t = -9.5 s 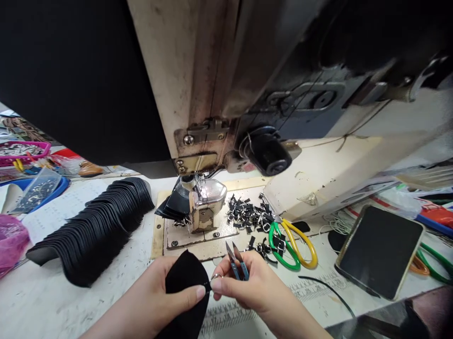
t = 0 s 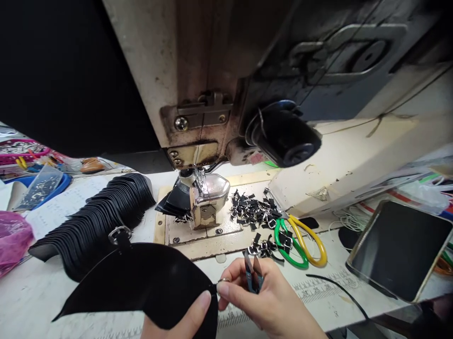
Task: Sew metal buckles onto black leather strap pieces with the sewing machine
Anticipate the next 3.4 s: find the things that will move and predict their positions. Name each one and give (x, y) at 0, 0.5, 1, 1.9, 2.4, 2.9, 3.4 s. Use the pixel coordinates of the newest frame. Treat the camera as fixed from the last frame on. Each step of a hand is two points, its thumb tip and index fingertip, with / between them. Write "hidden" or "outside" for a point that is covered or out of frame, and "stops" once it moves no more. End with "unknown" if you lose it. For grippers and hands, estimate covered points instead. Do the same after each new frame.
blue-handled thread snips: (253, 272) (248, 254) (244, 198) (243, 195) (243, 194) (239, 191) (280, 223)
metal buckle with black tab: (221, 283) (211, 261) (205, 191) (206, 187) (207, 187) (204, 183) hidden
right hand: (216, 282)/(223, 287) (205, 259)/(214, 260) (211, 190)/(213, 202) (216, 192)/(211, 201) (216, 189)/(211, 202) (214, 182)/(215, 199) (259, 217)/(257, 205)

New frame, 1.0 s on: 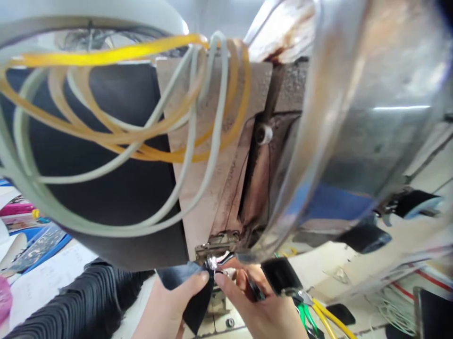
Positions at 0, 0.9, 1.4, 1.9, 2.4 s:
black leather strap piece: (190, 290) (198, 291) (196, 291) (187, 281) (182, 275)
blue-handled thread snips: (255, 287) (254, 283) (253, 281) (249, 278) (299, 326)
metal buckle with black tab: (215, 274) (216, 268) (217, 267) (214, 264) hidden
left hand: (212, 263)/(205, 245) (208, 256)/(206, 248) (208, 254)/(200, 241) unknown
right hand: (221, 274)/(223, 289) (226, 276)/(222, 289) (226, 272)/(221, 288) (224, 265)/(225, 285) (274, 313)/(270, 292)

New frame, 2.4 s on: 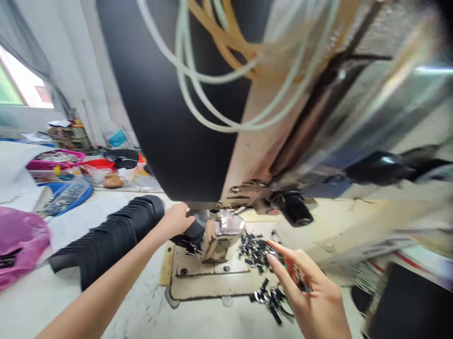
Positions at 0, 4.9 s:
left hand: (199, 210)/(196, 207) (70, 291)/(53, 294)

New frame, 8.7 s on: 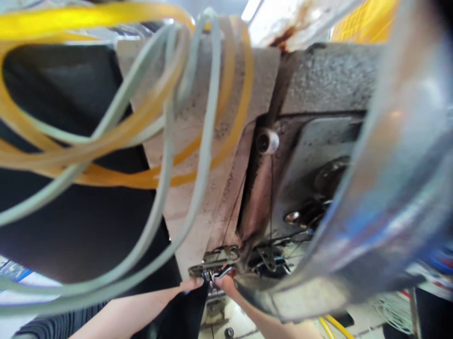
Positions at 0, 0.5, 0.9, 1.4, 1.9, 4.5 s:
black leather strap piece: hidden hidden hidden (170, 335) outside outside
metal buckle with black tab: (214, 281) (214, 279) (214, 277) (211, 321) outside outside
right hand: (218, 279)/(216, 271) (221, 295)/(221, 287) (211, 268)/(210, 242) (215, 264)/(211, 261) outside outside

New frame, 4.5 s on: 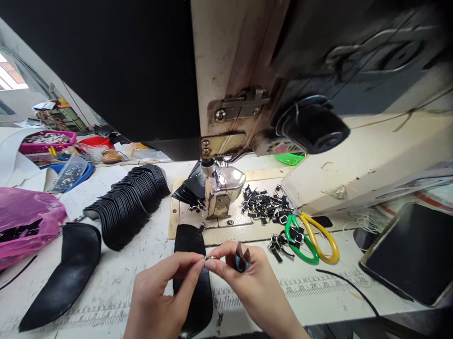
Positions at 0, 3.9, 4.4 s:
black leather strap piece: (193, 281) hidden (206, 189)
blue-handled thread snips: (242, 258) hidden (259, 183)
metal buckle with black tab: (208, 258) (223, 180) (224, 177)
right hand: (206, 261)/(207, 267) (227, 185)/(230, 198) (229, 175)/(229, 197)

